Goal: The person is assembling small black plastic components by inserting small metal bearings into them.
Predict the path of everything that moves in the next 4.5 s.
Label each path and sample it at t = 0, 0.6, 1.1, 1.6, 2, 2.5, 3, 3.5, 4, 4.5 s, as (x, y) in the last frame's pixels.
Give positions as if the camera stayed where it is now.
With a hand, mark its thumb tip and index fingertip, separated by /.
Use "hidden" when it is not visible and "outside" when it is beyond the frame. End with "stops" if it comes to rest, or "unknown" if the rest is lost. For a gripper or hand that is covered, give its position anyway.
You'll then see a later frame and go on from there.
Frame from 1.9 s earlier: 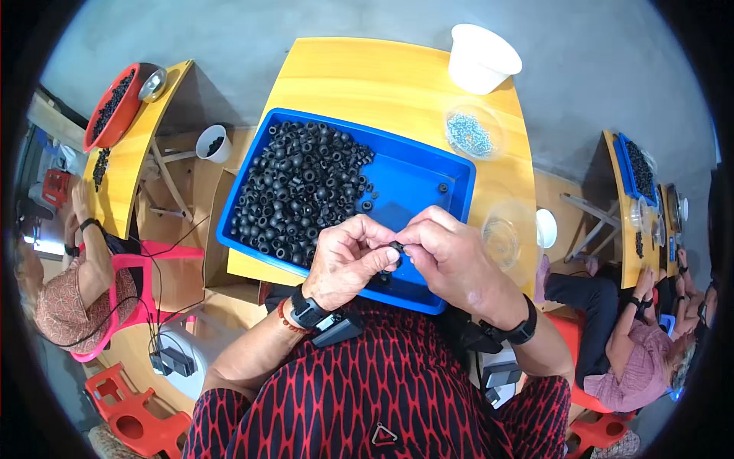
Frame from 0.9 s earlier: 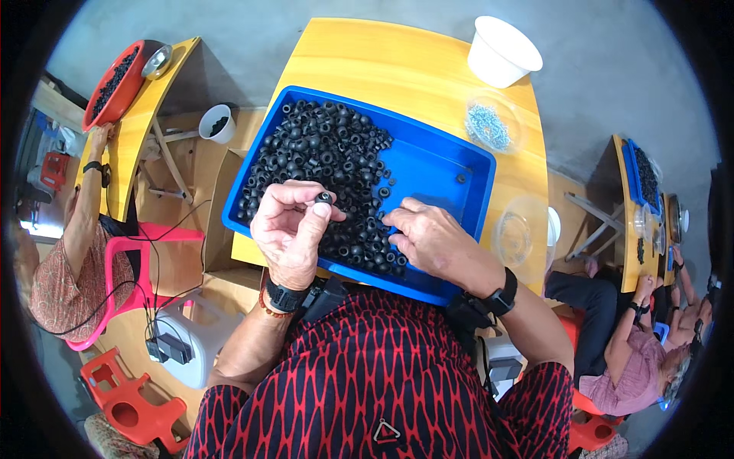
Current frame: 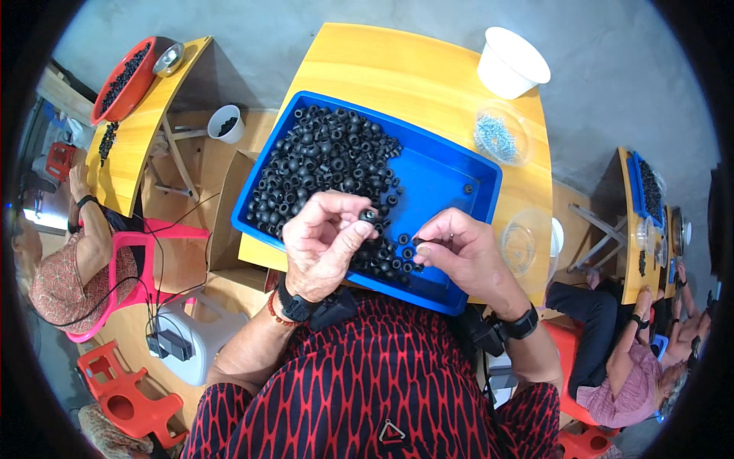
round black plastic cap: (368, 216) (404, 234) (407, 233) (404, 236) (406, 233) (407, 229) (406, 229) (410, 228) (407, 235) (407, 237)
small metal bearing: (369, 215) (407, 233) hidden hidden hidden hidden hidden hidden hidden hidden
left hand: (367, 224)/(361, 204) (404, 238)/(404, 223) (405, 239)/(405, 226) (404, 238)/(402, 230) (404, 233)/(401, 228) (403, 233)/(401, 230) (398, 233)/(399, 230) (404, 231)/(403, 228) (404, 244)/(400, 244) (404, 245)/(400, 244)
right hand: (421, 250)/(425, 244) (426, 243)/(422, 229) (425, 233)/(423, 224) (422, 234)/(415, 227) (422, 239)/(407, 229) (423, 240)/(410, 205) (404, 255)/(407, 220) (405, 249)/(423, 236) (406, 250)/(424, 240) (406, 253)/(418, 239)

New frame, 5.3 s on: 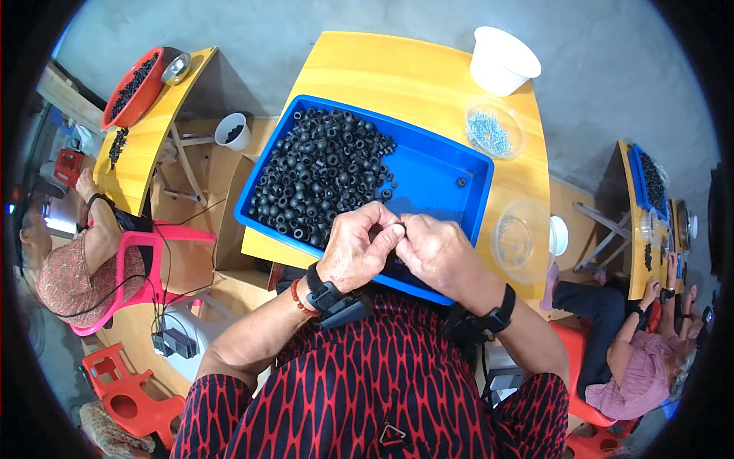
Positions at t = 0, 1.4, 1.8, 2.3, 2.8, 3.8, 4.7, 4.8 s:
round black plastic cap: hidden (402, 233) (396, 227) (406, 244) (407, 228) (403, 233) (421, 235) (421, 237)
left hand: (397, 230)/(395, 232) (233, 247)/(239, 247) (193, 216)/(191, 209) (405, 255)/(413, 234) (409, 233)/(407, 221) (404, 236)/(406, 225) (417, 240)/(418, 226) (419, 242)/(420, 228)
right hand: (399, 240)/(408, 232) (414, 226)/(407, 219) (407, 233)/(399, 220) (416, 242)/(412, 230) (545, 223)/(544, 215) (525, 235)/(523, 230) (475, 240)/(479, 231) (468, 241)/(473, 232)

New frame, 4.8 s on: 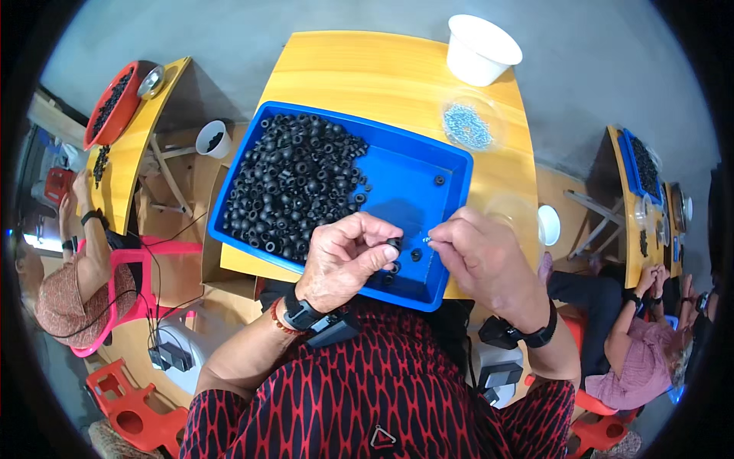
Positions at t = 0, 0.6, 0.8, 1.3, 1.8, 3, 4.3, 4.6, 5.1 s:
round black plastic cap: (393, 244) (383, 251) (381, 251) (337, 216) (293, 209) (381, 237) (379, 234) (381, 235) (386, 236)
small metal bearing: (427, 239) (394, 247) (383, 250) (340, 213) (294, 207) (384, 236) hidden hidden hidden
left hand: (392, 251)/(393, 235) (386, 257)/(384, 245) (379, 257)/(380, 243) (337, 223)/(334, 210) (294, 214)/(287, 205) (379, 242)/(378, 230) (379, 235)/(379, 225) (378, 234)/(377, 231) (380, 235)/(379, 235)
right hand: (444, 246)/(447, 238) (402, 270)/(406, 258) (402, 259)/(394, 243) (393, 226)/(383, 206) (365, 224)/(362, 219) (402, 234)/(395, 222) (395, 234)/(382, 227) (395, 238)/(384, 228) (379, 257)/(384, 229)

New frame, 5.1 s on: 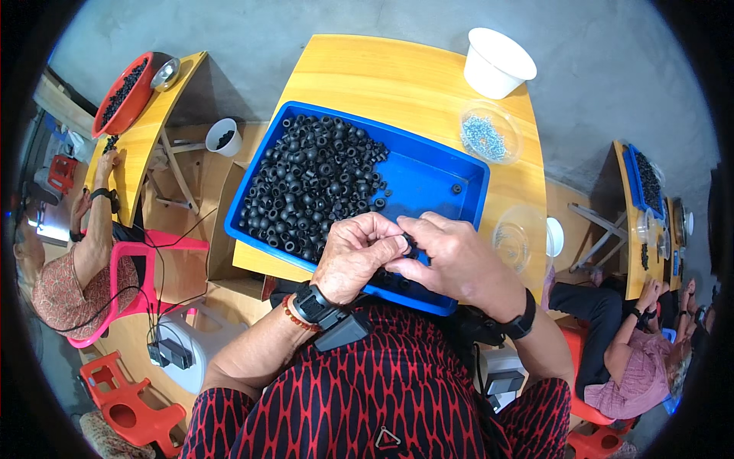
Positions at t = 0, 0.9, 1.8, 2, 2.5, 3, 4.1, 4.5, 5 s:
round black plastic cap: hidden hidden (418, 240) (413, 243) (375, 256) (401, 241) (414, 247) stops
left hand: (402, 239)/(401, 240) (400, 248)/(396, 249) (210, 240)/(210, 244) (214, 240)/(211, 239) (364, 262)/(361, 241) (400, 235)/(399, 233) (412, 251)/(411, 240) stops
right hand: (401, 261)/(407, 233) (403, 257)/(410, 233) (425, 245)/(422, 238) (418, 249)/(416, 238) (385, 267)/(388, 253) (514, 237)/(513, 233) (437, 249)/(441, 243) (427, 257)/(424, 246) (427, 246)/(426, 238)

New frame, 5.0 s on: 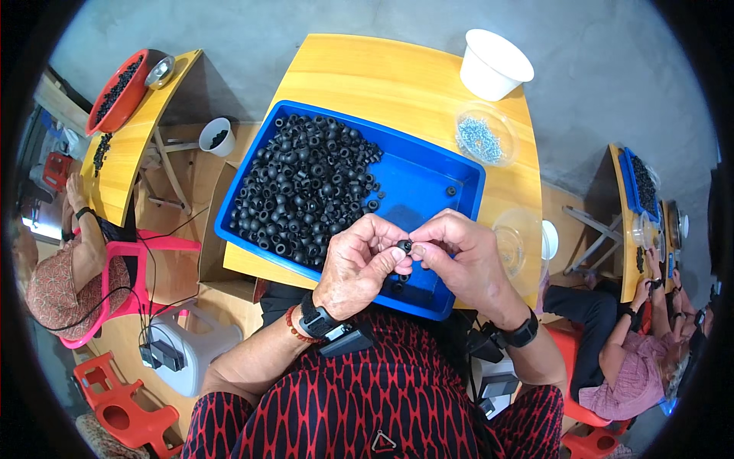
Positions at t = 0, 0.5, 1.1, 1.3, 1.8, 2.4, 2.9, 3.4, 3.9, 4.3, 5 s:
round black plastic cap: (404, 246) (399, 242) (318, 210) (327, 214) (379, 238) (399, 244) stops
small metal bearing: (406, 244) (368, 229) (320, 208) (329, 212) (381, 237) (401, 243) hidden hidden hidden hidden hidden
small black plastic insert: hidden hidden hidden hidden (414, 227) (409, 237) stops
left hand: (404, 251)/(403, 240) (402, 248)/(398, 237) (319, 215)/(311, 200) (329, 219)/(321, 203) (376, 241)/(374, 224) (401, 247)/(402, 234) stops
right hand: (420, 249)/(420, 241) (417, 256)/(413, 245) (388, 234)/(384, 225) (384, 240)/(378, 233) (419, 235)/(411, 224) (414, 244)/(412, 237) (416, 241)/(413, 230) (413, 241)/(408, 233) (416, 244)/(413, 235) stops

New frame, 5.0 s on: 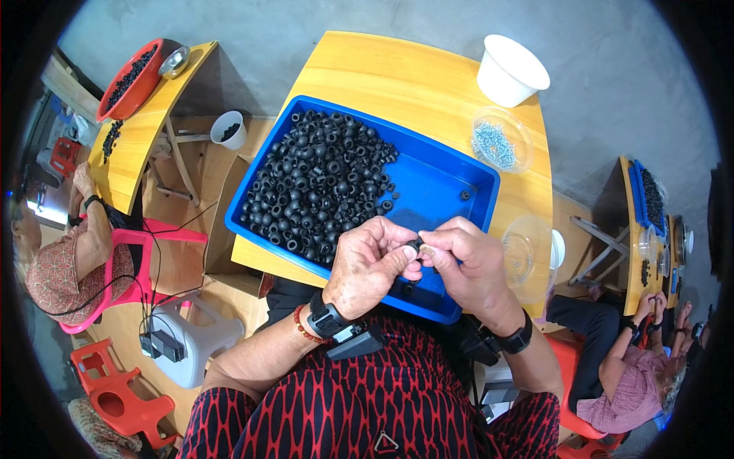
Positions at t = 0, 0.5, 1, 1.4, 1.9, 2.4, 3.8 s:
left hand: (412, 248)/(413, 238) (414, 247)/(418, 241) (414, 246)/(414, 245) (416, 246)/(417, 245) (417, 257)/(416, 257) (417, 254)/(414, 251) (329, 265)/(326, 247)
right hand: (431, 248)/(429, 237) (434, 258)/(426, 237) (428, 264)/(426, 235) (417, 269)/(421, 229) (418, 267)/(423, 232) (419, 260)/(421, 226) (402, 273)/(409, 254)

